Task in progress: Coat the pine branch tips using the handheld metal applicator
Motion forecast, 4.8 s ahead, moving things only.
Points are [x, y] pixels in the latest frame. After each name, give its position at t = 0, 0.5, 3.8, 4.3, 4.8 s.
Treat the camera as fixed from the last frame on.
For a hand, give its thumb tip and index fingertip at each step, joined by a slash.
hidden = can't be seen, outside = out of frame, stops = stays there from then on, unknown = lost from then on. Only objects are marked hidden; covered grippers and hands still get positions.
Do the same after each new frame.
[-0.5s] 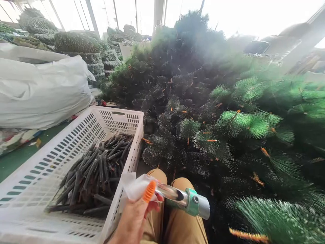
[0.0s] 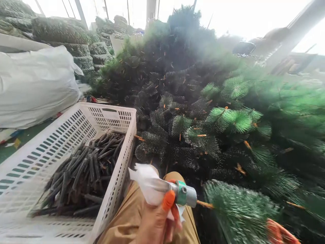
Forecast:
white plastic sleeve bundle: [150, 184] [141, 192] [149, 195] [128, 223] [99, 231]
artificial pine branch tip: hidden [205, 203] [149, 181] [140, 183] [48, 141]
left hand: [166, 189]/[170, 185] [161, 188]/[165, 183] [164, 191]/[167, 187] [122, 201]/[131, 194] [94, 209]/[107, 194]

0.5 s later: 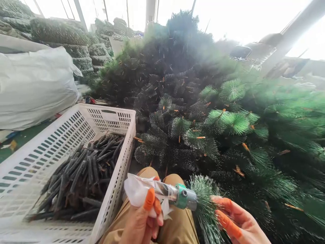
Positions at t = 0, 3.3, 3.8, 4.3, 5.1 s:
white plastic sleeve bundle: [141, 192] [149, 195] [128, 223] [99, 232] [101, 221]
artificial pine branch tip: [204, 203] [149, 182] [140, 184] [48, 141] hidden
left hand: [161, 188]/[165, 184] [164, 191]/[166, 188] [122, 201]/[131, 194] [93, 209]/[106, 194] [100, 207]/[110, 185]

